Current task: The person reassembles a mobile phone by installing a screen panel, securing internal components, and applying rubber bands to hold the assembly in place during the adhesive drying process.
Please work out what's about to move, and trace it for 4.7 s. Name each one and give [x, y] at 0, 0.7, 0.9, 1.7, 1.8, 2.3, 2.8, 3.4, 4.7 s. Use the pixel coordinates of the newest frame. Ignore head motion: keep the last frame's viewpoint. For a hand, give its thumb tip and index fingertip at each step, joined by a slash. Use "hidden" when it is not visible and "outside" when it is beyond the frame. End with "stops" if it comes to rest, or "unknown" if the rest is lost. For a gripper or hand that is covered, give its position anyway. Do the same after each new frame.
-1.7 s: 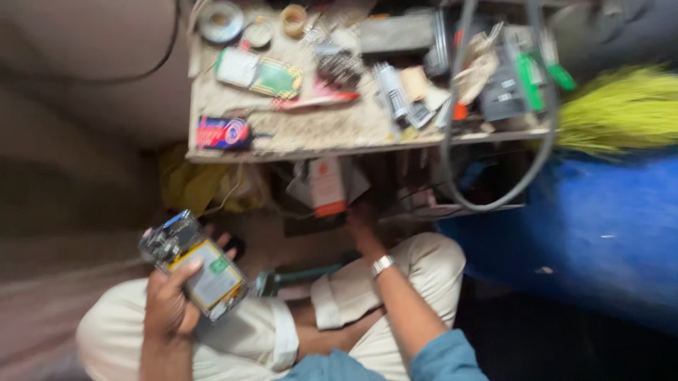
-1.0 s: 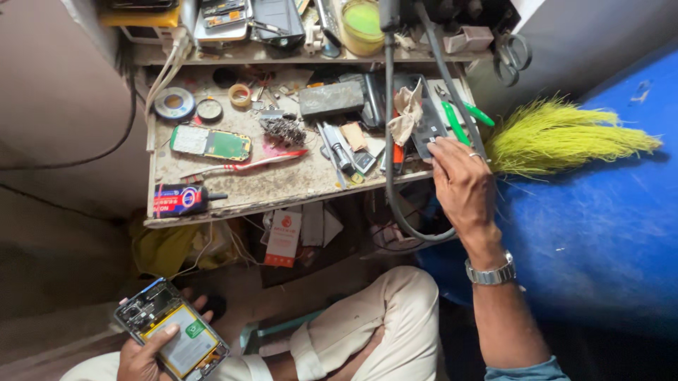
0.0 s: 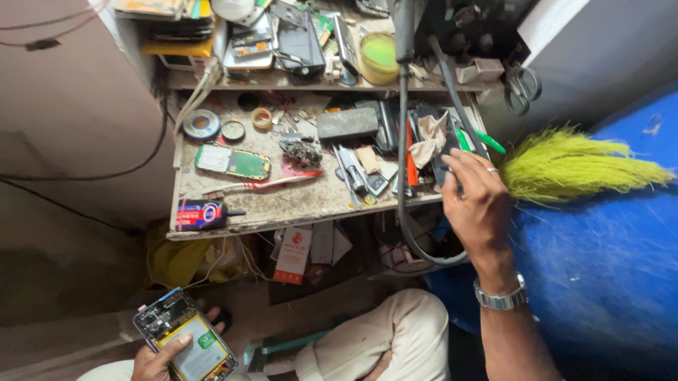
opened smartphone with exposed battery: [185, 337] [190, 334] [191, 334] [193, 339] [192, 342] [193, 344] [197, 345] [201, 347] [207, 365]
black motherboard cover with foil flap: hidden hidden hidden hidden hidden [338, 110] [340, 111] [344, 107] [313, 197]
grey rectangular block: [347, 124] [379, 109] [386, 117] [360, 166] stops
dark flat phone panel: [446, 143] hidden hidden [448, 164] stops
left hand: [186, 335]/[190, 305] [189, 333]/[196, 305] [190, 333]/[198, 304] [192, 338]/[200, 309] [191, 339]/[200, 309] [192, 338]/[203, 310] [194, 337]/[206, 309] [199, 338]/[214, 311] [207, 358]/[217, 326]
right hand: [452, 174]/[448, 157] [381, 125]/[389, 95] [387, 133]/[398, 115] [345, 120]/[349, 105] [346, 123]/[349, 108] [346, 129]/[345, 108] [342, 122]/[345, 113] [358, 97]/[353, 96] [306, 212]/[328, 181]

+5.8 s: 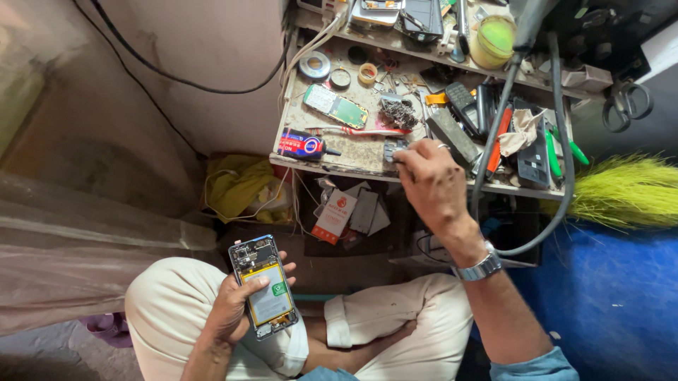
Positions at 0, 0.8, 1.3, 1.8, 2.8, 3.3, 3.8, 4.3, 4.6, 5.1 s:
opened smartphone with exposed battery: [263, 286] [262, 287] [264, 285] [265, 286] [270, 279] [274, 282] [272, 284] [272, 288] [278, 294] [276, 293]
smartphone in orange case: hidden hidden hidden hidden hidden hidden [410, 351] [383, 361] [371, 321] [368, 296]
black motherboard cover with foil flap: [395, 153] [405, 155] [403, 154] [421, 152] [392, 159] stops
left hand: [267, 280]/[275, 255] [266, 279]/[275, 255] [267, 276]/[276, 255] [267, 280]/[277, 256] [269, 277]/[280, 249] [277, 278]/[289, 250] [275, 281]/[288, 253] [277, 286]/[289, 257] [283, 292]/[295, 262] [281, 292]/[293, 264]
right hand: [401, 161]/[400, 154] [413, 172]/[411, 145] [410, 171]/[408, 146] [413, 157]/[416, 145] [387, 190]/[393, 179] outside [427, 298]/[388, 276] [412, 336]/[362, 326] [398, 317]/[368, 305] [373, 333]/[372, 283]

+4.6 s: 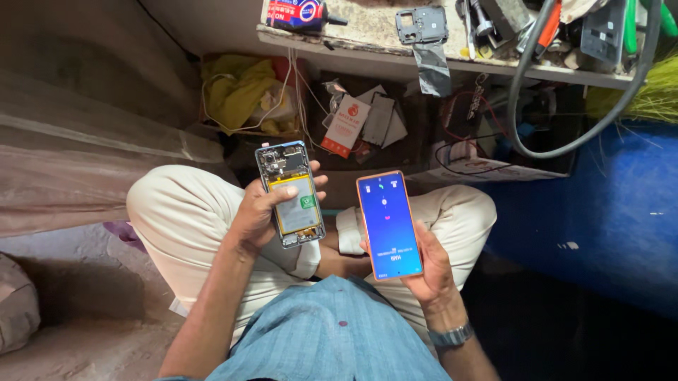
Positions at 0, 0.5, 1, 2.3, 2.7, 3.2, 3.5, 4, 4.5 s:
smartphone in orange case: [389, 225] [387, 200] [413, 243] [406, 207] [411, 205] [415, 200] [413, 197] [413, 200] [406, 226]
right hand: [419, 220]/[386, 211] [392, 235]/[391, 187] [411, 218]/[406, 196] [403, 250]/[413, 190] [405, 238]/[419, 186] [422, 250]/[423, 182] [423, 251]/[424, 180] [427, 250]/[422, 183] [448, 217]/[399, 206]

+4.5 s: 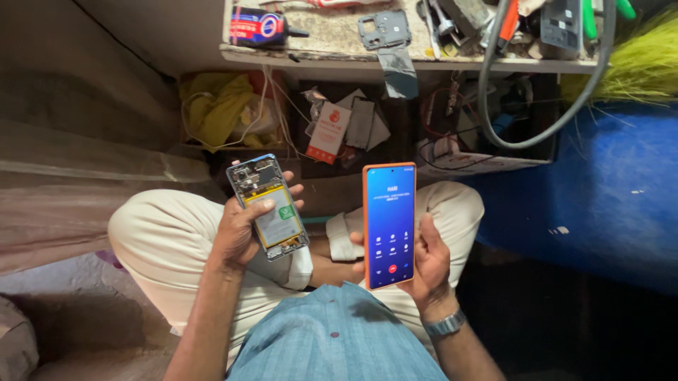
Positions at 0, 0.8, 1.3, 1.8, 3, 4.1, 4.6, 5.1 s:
opened smartphone with exposed battery: [267, 205] [271, 201] [267, 188] [271, 185] [267, 188] [267, 189] [264, 190] [311, 198]
smartphone in orange case: [390, 225] [291, 348] hidden hidden hidden hidden hidden hidden
black motherboard cover with foil flap: [386, 35] [386, 35] [386, 35] [386, 35] [433, 1] [405, 27] outside [347, 179]
left hand: [272, 204]/[281, 176] [274, 196]/[287, 168] [270, 181]/[286, 155] [274, 178]/[290, 155] [269, 180]/[282, 158] [270, 182]/[283, 160] [266, 183]/[280, 158] [314, 191]/[330, 167]
right hand: [431, 212]/[381, 205] [372, 332]/[349, 316] unknown

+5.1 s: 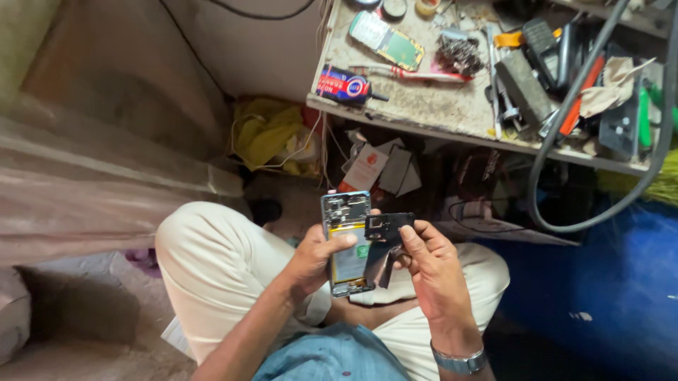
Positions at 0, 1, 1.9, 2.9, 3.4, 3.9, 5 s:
opened smartphone with exposed battery: [349, 243] [354, 261] [353, 264] [348, 274] [348, 275] [346, 284] [354, 293]
black motherboard cover with foil flap: [388, 233] [354, 235] [354, 237] [349, 249] [349, 250] [346, 252] [356, 258]
left hand: [355, 239]/[371, 216] [334, 239]/[362, 236] [335, 247]/[359, 240] [331, 251]/[350, 227] [331, 247]/[351, 241] [324, 242]/[348, 243] [335, 248]/[350, 248]
right hand: [408, 230]/[400, 226] [379, 232]/[378, 228] [354, 249]/[372, 229] [371, 241]/[373, 242] [370, 239]/[372, 238] [369, 246]/[364, 242] [378, 248]/[373, 245]

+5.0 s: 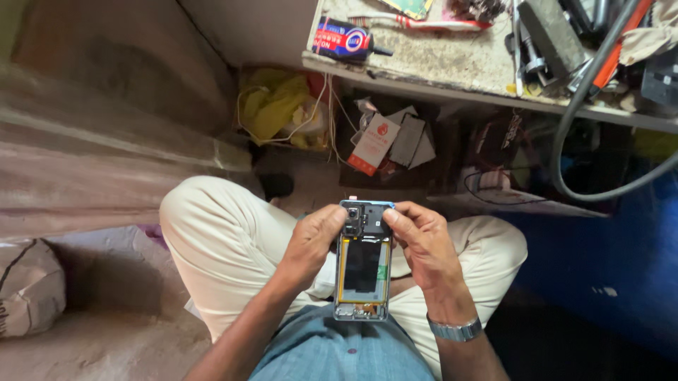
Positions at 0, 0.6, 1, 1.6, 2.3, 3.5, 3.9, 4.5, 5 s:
opened smartphone with exposed battery: [364, 260] [363, 255] [365, 251] [358, 258] [355, 253] [308, 236] stops
black motherboard cover with foil flap: [367, 225] [363, 219] [368, 216] [362, 223] [354, 217] [298, 201] stops
small black speaker module: hidden hidden hidden hidden hidden [522, 46] [533, 31] [538, 34] [563, 36]
left hand: [344, 214]/[360, 215] [342, 217]/[359, 209] [348, 221]/[361, 215] [340, 202]/[346, 217] [359, 221]/[364, 214] [303, 206]/[307, 202] stops
right hand: [390, 214]/[384, 212] [385, 225]/[376, 216] [388, 222]/[380, 215] [379, 230]/[374, 223] [380, 221]/[369, 212] [518, 74]/[536, 64] [546, 61]/[548, 58] [532, 65]/[551, 46] [573, 43]/[576, 48]

